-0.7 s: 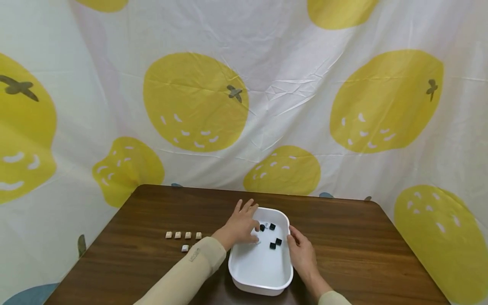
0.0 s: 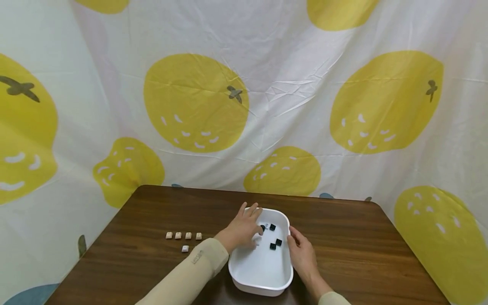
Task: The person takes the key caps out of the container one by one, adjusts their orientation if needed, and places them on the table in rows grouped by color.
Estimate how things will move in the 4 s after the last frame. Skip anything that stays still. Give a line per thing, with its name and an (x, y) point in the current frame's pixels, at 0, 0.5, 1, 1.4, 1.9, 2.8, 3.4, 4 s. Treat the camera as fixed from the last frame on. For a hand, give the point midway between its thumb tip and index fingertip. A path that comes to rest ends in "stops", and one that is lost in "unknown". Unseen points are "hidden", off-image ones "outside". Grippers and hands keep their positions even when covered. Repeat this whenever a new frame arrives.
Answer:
white key cap: (257, 240) (253, 231) (187, 224) (174, 245) (175, 246) (172, 247) (176, 248) hidden
left hand: (260, 237) (258, 230) (194, 223) (181, 241) (184, 238) (180, 242) (183, 242) (235, 215)

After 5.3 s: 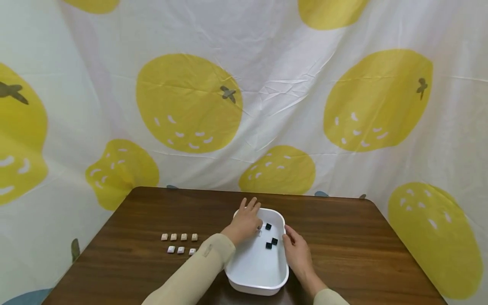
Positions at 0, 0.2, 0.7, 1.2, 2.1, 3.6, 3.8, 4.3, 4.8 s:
white key cap: (259, 231) (259, 236) (259, 235) (263, 240) (259, 253) (256, 242) stops
left hand: (259, 226) (260, 231) (262, 227) (265, 231) (264, 237) (258, 237) (259, 238) (261, 238) (263, 240)

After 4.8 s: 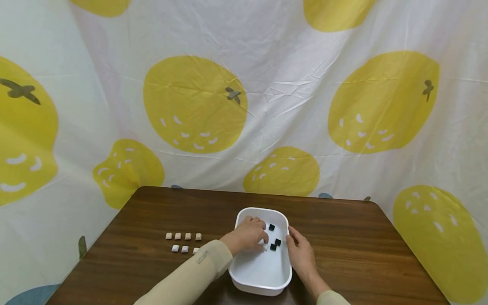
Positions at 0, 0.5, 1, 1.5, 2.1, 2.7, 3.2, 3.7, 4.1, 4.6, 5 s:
white key cap: (262, 242) (239, 227) (165, 238) (165, 247) stops
left hand: (267, 241) (241, 225) (174, 233) (173, 242) (229, 220) (274, 240) (269, 240) (266, 244) (267, 241) (268, 243) (269, 245)

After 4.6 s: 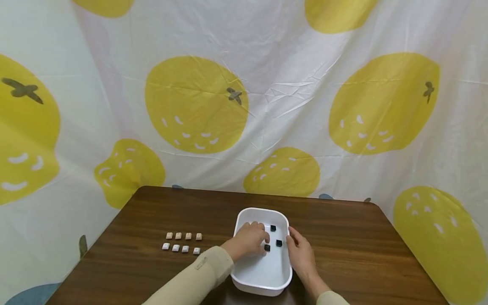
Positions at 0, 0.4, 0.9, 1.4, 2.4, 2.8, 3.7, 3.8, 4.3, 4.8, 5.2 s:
black key cap: (267, 247) (265, 245) (264, 245) (219, 228) hidden hidden hidden hidden hidden hidden hidden
left hand: (268, 244) (269, 245) (266, 244) (224, 229) (201, 253) (219, 232) (259, 226) (258, 227) (262, 228) (262, 233) (261, 234)

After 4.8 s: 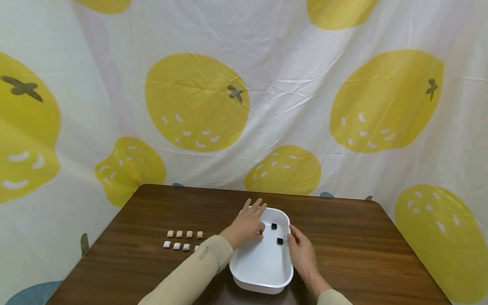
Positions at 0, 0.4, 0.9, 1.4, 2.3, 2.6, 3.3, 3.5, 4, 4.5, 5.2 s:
black key cap: (261, 235) (259, 237) (258, 237) (259, 235) (254, 239) (253, 239) (253, 240) (253, 240) (244, 225) (186, 245) (183, 258)
left hand: (263, 232) (262, 232) (260, 235) (261, 233) (256, 237) (257, 233) (255, 236) (254, 237) (245, 224) (192, 242) (189, 253)

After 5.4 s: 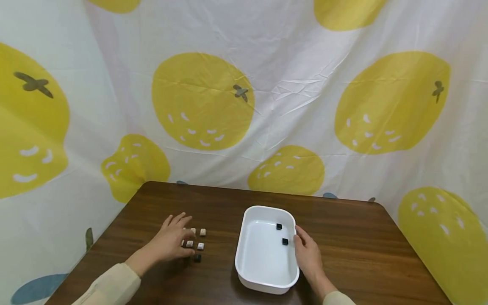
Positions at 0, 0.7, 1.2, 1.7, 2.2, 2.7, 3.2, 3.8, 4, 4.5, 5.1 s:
black key cap: (285, 241) (285, 242) (286, 241) (286, 241) (287, 242) (280, 244) (270, 241) (271, 242) (272, 243) stops
left hand: (202, 240) (285, 230) (285, 233) (286, 235) (285, 238) (279, 242) (273, 238) (270, 240) (272, 237) (272, 242) (272, 243)

